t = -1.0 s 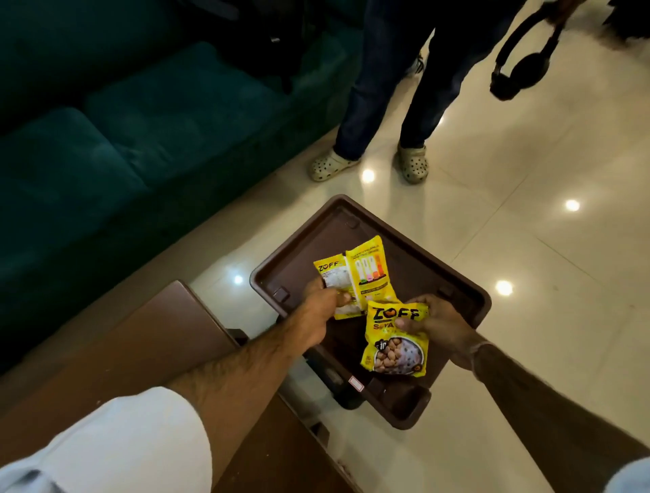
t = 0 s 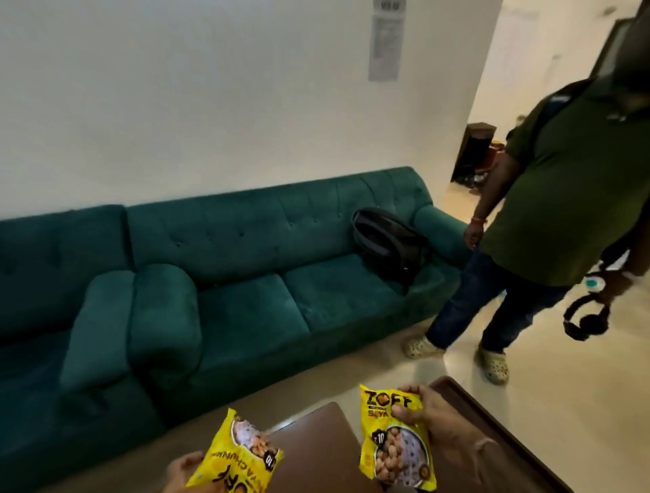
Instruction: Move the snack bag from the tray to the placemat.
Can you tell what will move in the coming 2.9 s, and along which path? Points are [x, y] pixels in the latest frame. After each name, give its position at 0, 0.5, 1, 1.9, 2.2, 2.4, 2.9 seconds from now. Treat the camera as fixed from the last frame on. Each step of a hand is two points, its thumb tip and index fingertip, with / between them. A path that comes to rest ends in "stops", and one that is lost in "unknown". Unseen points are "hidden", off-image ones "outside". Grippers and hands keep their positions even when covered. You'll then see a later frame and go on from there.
yellow ZOFF snack bag: [237, 459] outside outside outside outside outside outside
yellow ZOFF snack bag: [396, 439] [247, 488] outside outside outside outside outside
left hand: [217, 467]/[219, 457] outside outside outside outside outside outside
right hand: [394, 423]/[399, 401] [232, 468]/[255, 429] outside outside outside outside outside

